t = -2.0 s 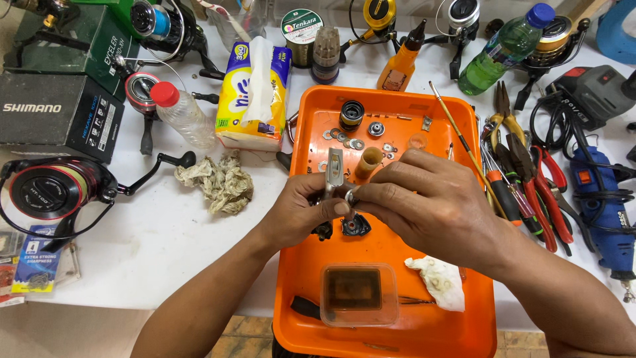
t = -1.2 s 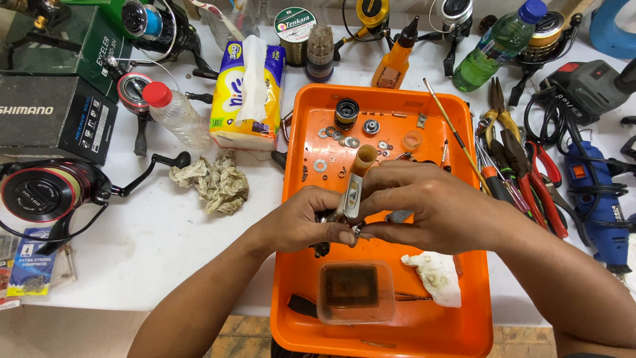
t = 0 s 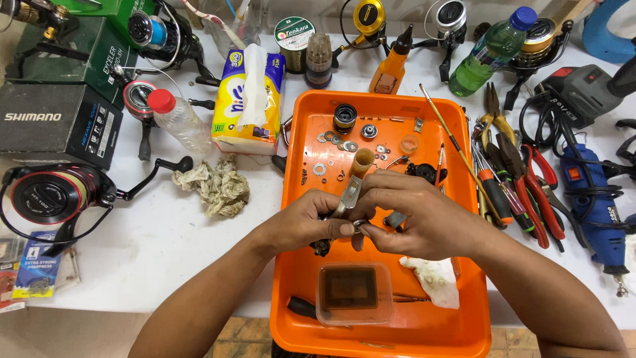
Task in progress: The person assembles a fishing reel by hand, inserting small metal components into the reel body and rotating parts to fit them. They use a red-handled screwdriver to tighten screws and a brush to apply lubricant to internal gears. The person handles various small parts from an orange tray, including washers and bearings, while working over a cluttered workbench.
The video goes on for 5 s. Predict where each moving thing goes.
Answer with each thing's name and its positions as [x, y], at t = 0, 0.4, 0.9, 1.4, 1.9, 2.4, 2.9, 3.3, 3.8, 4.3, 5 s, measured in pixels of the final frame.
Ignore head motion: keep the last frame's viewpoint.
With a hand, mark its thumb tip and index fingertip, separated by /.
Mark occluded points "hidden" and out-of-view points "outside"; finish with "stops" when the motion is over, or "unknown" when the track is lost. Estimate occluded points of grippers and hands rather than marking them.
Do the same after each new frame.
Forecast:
silver fishing reel body: [344, 209] [345, 203] [342, 203] [335, 198] [338, 195] [348, 211] [351, 213] [344, 202] [341, 196] [331, 187] [341, 195]
small metal pinion gear with bearing: [359, 226] [360, 219] [360, 217] [349, 207] [349, 204] [366, 225] [368, 229] [363, 213] [364, 207] [396, 174] [377, 193]
left hand: [353, 230]/[360, 236] [364, 224]/[353, 235] [362, 227]/[366, 223] [345, 213]/[366, 203] [343, 212]/[366, 204] [361, 234]/[365, 234] [364, 236]/[367, 237] [357, 221]/[372, 212] [350, 207]/[367, 203] [327, 194]/[329, 174] [342, 216]/[343, 184]
right hand: [358, 224]/[358, 221] [362, 219]/[354, 213] [364, 213]/[356, 200] [398, 200]/[392, 183] [406, 188]/[405, 165] [371, 225]/[359, 213] [375, 227]/[366, 222] [361, 228]/[359, 199] [365, 217]/[368, 195] [405, 178]/[387, 169] [382, 203]/[375, 180]

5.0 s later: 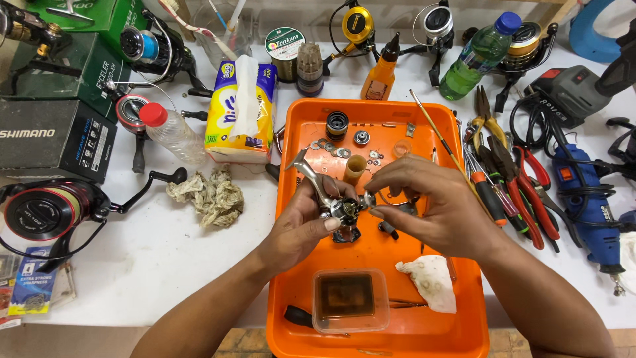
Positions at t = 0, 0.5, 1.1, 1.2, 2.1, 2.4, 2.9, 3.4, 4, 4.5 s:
silver fishing reel body: [333, 203] [336, 206] [336, 208] [334, 208] [332, 210] [331, 211] [327, 213] stops
small metal pinion gear with bearing: [367, 200] [360, 209] [359, 211] [359, 210] [346, 216] [345, 219] [339, 225] [340, 230] [344, 229] [341, 234]
left hand: [334, 224]/[335, 192] [335, 225]/[337, 194] [332, 226]/[338, 194] [333, 226]/[339, 194] [331, 225]/[336, 196] [332, 229]/[333, 197] [333, 233]/[326, 203] [338, 236]/[325, 208] [340, 235]/[323, 208] [342, 240]/[325, 214]
right hand: [372, 210]/[364, 187] [365, 213]/[357, 197] [363, 215]/[358, 199] [363, 216]/[357, 198] [362, 214]/[356, 200] [359, 217]/[354, 207] [352, 223]/[348, 221] [349, 230]/[347, 219] stops

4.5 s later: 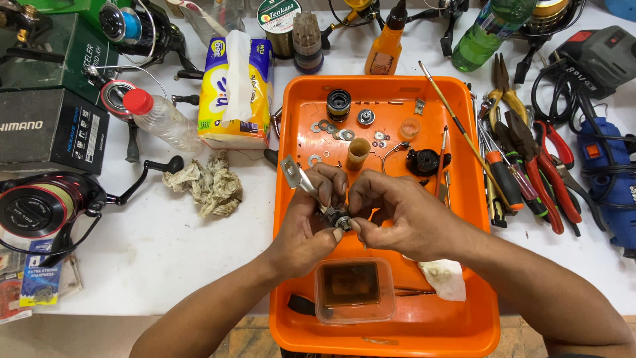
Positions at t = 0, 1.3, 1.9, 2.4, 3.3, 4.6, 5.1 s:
silver fishing reel body: [328, 209] [328, 178] [329, 190] [315, 187] [311, 181] [308, 217] [316, 202]
small metal pinion gear with bearing: [344, 224] [347, 185] [344, 191] [325, 190] [319, 182] [288, 219] [314, 214]
left hand: [343, 231]/[325, 204] [340, 195]/[320, 166] [340, 210]/[330, 171] [312, 191]/[319, 166] [304, 196]/[319, 159] [251, 167]/[359, 190] [292, 173]/[345, 184]
right hand: [353, 224]/[352, 210] [379, 161]/[372, 178] [425, 134]/[424, 140] [479, 85]/[492, 101] [439, 130]/[440, 130] [431, 132]/[437, 143] [416, 145]/[424, 150]

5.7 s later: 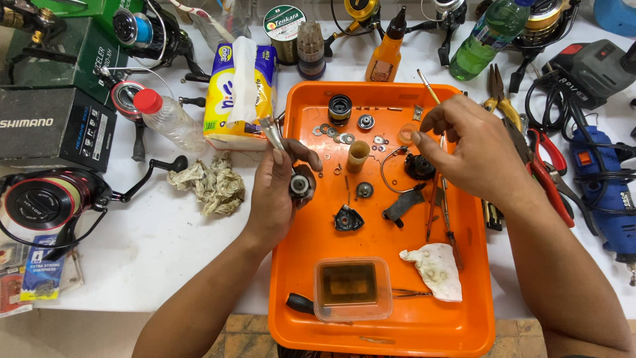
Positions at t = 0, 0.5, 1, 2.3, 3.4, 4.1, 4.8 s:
silver fishing reel body: [295, 180] [285, 163] [292, 169] [278, 155] [241, 144] [244, 145] [265, 150]
small metal pinion gear with bearing: [299, 185] [294, 164] [299, 173] [285, 159] [250, 142] [253, 146] [273, 148]
left hand: [281, 150]/[303, 160] [277, 144]/[287, 141] [287, 167]/[296, 141] [270, 146]/[279, 128] [229, 130]/[227, 115] [232, 133]/[232, 115] [246, 137]/[260, 121]
right hand: [411, 134]/[427, 135] [409, 137]/[415, 140] [407, 70]/[418, 62] [377, 67]/[396, 53] [320, 156]/[322, 157] [317, 155]/[316, 151] [316, 160]/[317, 149]

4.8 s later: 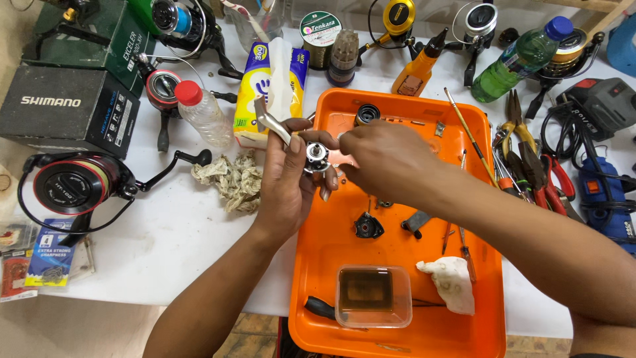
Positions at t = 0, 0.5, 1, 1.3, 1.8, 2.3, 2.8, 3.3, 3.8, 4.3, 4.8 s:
silver fishing reel body: [308, 153] [348, 175] [357, 182] [358, 184] [361, 186] [359, 187] [361, 196] [361, 196] [358, 197] [359, 207] [359, 211]
small metal pinion gear with bearing: [316, 152] [362, 169] [375, 175] [374, 177] [377, 179] [374, 183] [384, 197] [388, 192] [395, 185] [391, 188] [393, 195]
left hand: [294, 139]/[304, 124] [347, 179]/[341, 149] [366, 191]/[353, 162] [364, 193]/[355, 164] [367, 197]/[356, 168] [363, 196]/[354, 167] [368, 203]/[362, 170] [366, 203]/[362, 170] [364, 196]/[363, 175] [371, 198]/[372, 198] [376, 202]/[375, 204]
right hand: [348, 166]/[350, 156] [378, 177]/[385, 168] [390, 184]/[394, 180] [397, 182]/[397, 180] [399, 183]/[401, 185] [388, 193]/[392, 175] [393, 200]/[393, 189] [398, 196]/[398, 186] [408, 183]/[408, 178] [408, 183]/[404, 178] [400, 204]/[392, 184]

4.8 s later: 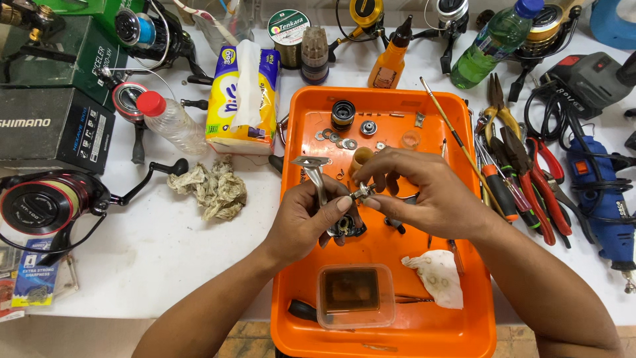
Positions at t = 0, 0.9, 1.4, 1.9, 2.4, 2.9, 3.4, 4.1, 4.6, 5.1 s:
silver fishing reel body: [330, 211] [330, 217] [335, 223] [333, 221] [324, 205] [324, 203] [325, 206] [320, 199] stops
small metal pinion gear with bearing: [362, 192] [366, 192] [367, 202] [368, 197] [352, 178] [353, 178] [357, 179] [358, 182] [362, 182] [364, 185]
thin red-handled brush: [442, 149] [442, 149] [442, 149] [442, 149] [442, 149] [442, 149] [440, 187] [422, 253] [423, 257] [432, 262]
left hand: [346, 200]/[347, 202] [345, 201]/[354, 199] [353, 209]/[364, 208] [351, 208]/[360, 202] [342, 190]/[349, 188] [341, 190]/[346, 184] [346, 189]/[352, 183] [346, 191]/[350, 187] [346, 190]/[353, 183] [347, 194]/[349, 192]
right hand: [366, 201]/[359, 181] [377, 198]/[371, 175] [368, 213]/[362, 190] [381, 208]/[374, 174] [463, 127]/[469, 126] [444, 175]/[444, 173] [445, 210]/[432, 209] [426, 266]/[423, 254] [422, 275]/[422, 261] [438, 275]/[434, 262]

